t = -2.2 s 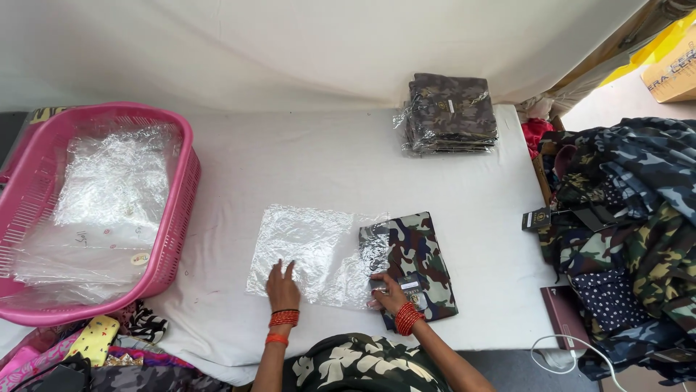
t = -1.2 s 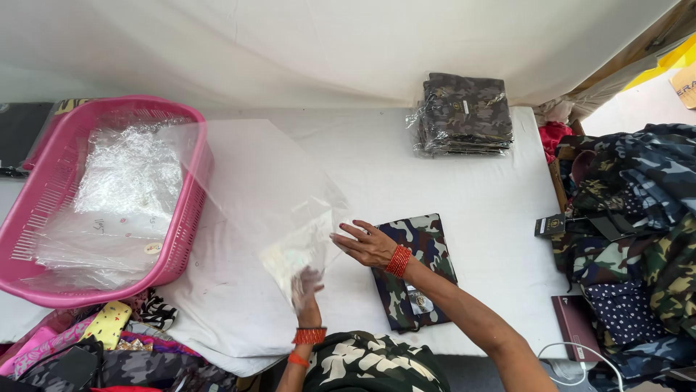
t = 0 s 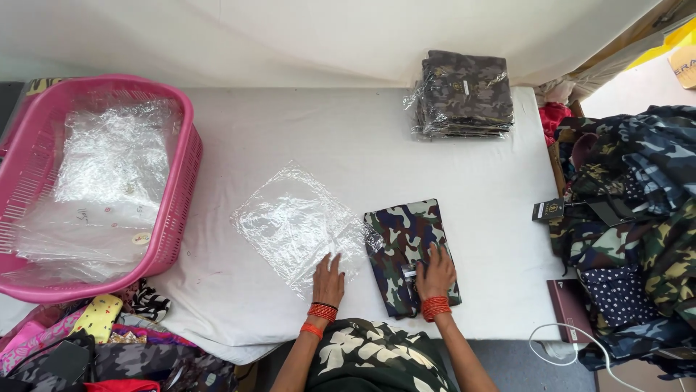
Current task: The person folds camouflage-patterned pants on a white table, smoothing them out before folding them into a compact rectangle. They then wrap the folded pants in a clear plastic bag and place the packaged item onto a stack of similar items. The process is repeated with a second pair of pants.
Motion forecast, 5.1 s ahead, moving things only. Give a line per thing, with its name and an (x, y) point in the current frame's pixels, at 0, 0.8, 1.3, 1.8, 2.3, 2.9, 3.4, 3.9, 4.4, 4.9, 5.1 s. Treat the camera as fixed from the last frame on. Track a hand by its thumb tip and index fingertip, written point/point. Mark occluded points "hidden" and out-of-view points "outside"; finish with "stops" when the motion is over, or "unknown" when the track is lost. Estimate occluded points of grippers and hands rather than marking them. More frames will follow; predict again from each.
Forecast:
clear plastic bag: (299, 226) (299, 226) (299, 226) (301, 225) (301, 224) (298, 226) (303, 220) (322, 224) (340, 242) stops
folded green camouflage pants: (411, 257) (405, 254) (410, 248) (416, 250) (424, 257) (370, 275) (377, 274) (385, 275) (348, 253) (324, 232) (324, 232)
left hand: (343, 275)/(337, 256) (396, 276)/(391, 266) (398, 258)/(406, 279) (343, 268)/(336, 255) (336, 270)/(329, 262) (328, 263)/(331, 259) (338, 253)/(339, 247) (350, 266)/(355, 257) (378, 275)/(382, 263) (376, 281)/(382, 268) (375, 282)/(378, 269)
right hand: (419, 264)/(431, 244) (430, 275)/(439, 259) (394, 284)/(417, 252) (420, 277)/(426, 264) (445, 287)/(448, 276) (412, 299)/(406, 288) (412, 299)/(407, 290) (408, 297)/(403, 288) (381, 284)/(378, 273) (349, 256)/(344, 243) (341, 258)/(343, 239)

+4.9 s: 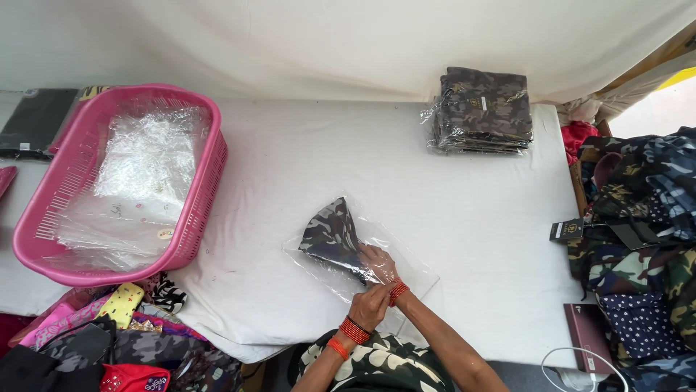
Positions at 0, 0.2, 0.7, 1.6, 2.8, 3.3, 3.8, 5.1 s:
clear plastic bag: (357, 257) (355, 256) (355, 263) (361, 232) (364, 246) (362, 228) (361, 237) (368, 250)
folded green camouflage pants: (339, 243) (339, 242) (346, 258) (356, 219) (360, 233) (360, 225) (360, 235) (368, 247)
left hand: (387, 294)/(393, 282) (386, 295)/(390, 282) (331, 298)/(318, 288) (331, 255)/(316, 249) (340, 292)/(340, 291) (329, 277)/(329, 270) (328, 286)/(317, 278) (321, 254)/(325, 262)
right hand: (363, 269)/(359, 256) (354, 269)/(358, 251) (401, 277)/(394, 256) (414, 258)/(420, 249) (416, 277)/(416, 275) (418, 266)/(417, 261) (414, 285)/(416, 279) (407, 251)/(413, 234)

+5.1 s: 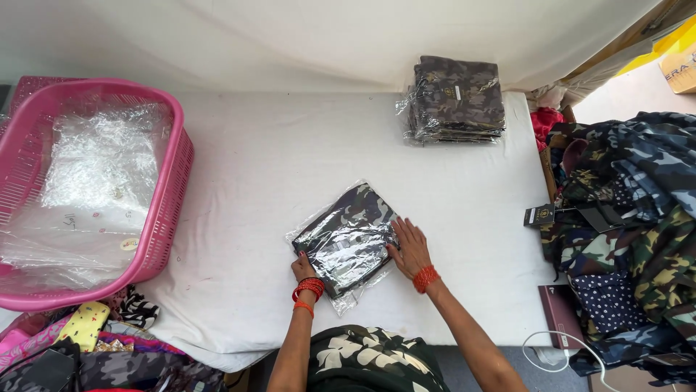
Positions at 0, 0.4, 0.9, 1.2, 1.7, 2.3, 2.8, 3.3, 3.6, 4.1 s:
clear plastic bag: (348, 244) (347, 242) (358, 270) (362, 275) (358, 272) (360, 270) (369, 267) (430, 184) (483, 71) (463, 90)
folded green camouflage pants: (348, 241) (347, 240) (358, 270) (362, 275) (358, 272) (360, 270) (369, 266) (430, 182) (483, 70) (463, 89)
left hand: (300, 250)/(305, 258) (298, 239)/(305, 248) (311, 241)/(301, 242) (327, 241)/(322, 217) (320, 256)/(310, 233) (318, 272)/(311, 272) (325, 293)/(311, 264) (370, 208)/(359, 181) (421, 120)/(413, 94) (417, 131)/(411, 112)
right hand: (388, 244)/(393, 227) (381, 265)/(390, 240) (388, 272)/(396, 265) (378, 264)/(390, 237) (381, 269)/(392, 242) (406, 288)/(420, 275) (404, 294)/(419, 284) (459, 212)/(464, 200) (506, 121)/(515, 109) (485, 140)/(493, 132)

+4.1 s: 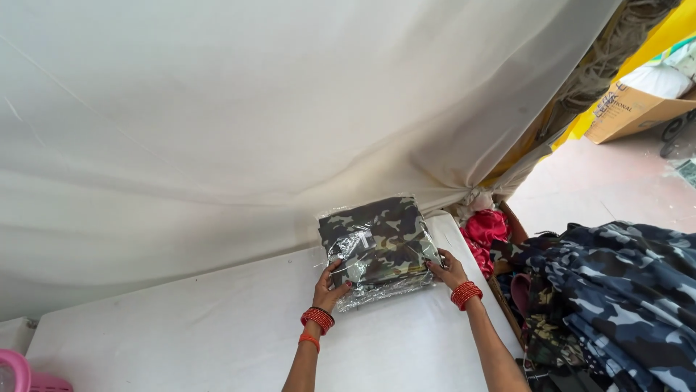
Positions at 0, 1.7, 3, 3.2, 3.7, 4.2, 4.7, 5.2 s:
clear plastic bag: (377, 244) (382, 259) stops
folded green camouflage pants: (377, 242) (382, 256) stops
blue camouflage pants: (620, 289) outside outside outside outside outside outside outside
right hand: (428, 264)/(435, 250) outside outside outside outside outside outside outside

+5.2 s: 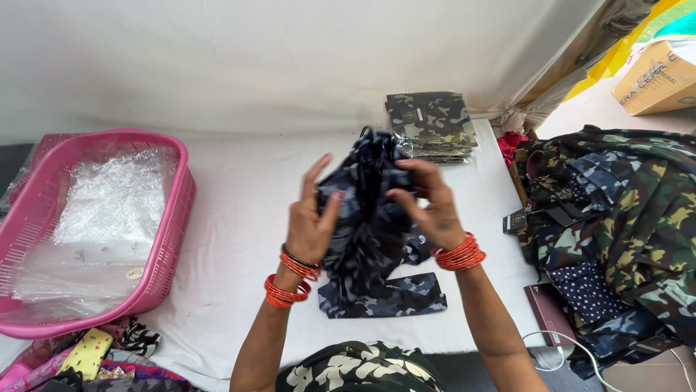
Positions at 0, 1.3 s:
blue camouflage pants: (370, 223) (392, 152)
left hand: (337, 193)/(325, 161) (360, 48)/(355, 21)
right hand: (397, 192)/(408, 160) (419, 187)/(432, 164)

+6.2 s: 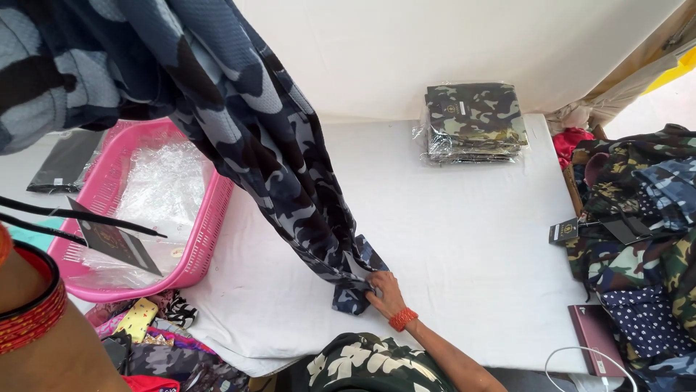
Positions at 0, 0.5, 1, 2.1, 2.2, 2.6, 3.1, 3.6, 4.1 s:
blue camouflage pants: (256, 142) (258, 140) (298, 197) (394, 253) (394, 252) (397, 253) (395, 271) (393, 261) (378, 231)
right hand: (367, 294)/(368, 286) (373, 280)/(375, 259) (526, 233)/(531, 224) (569, 268)/(578, 260) (564, 263)/(581, 260) (556, 268)/(586, 274) (583, 286)/(588, 285) (587, 274)/(596, 275) (583, 247)/(581, 246)

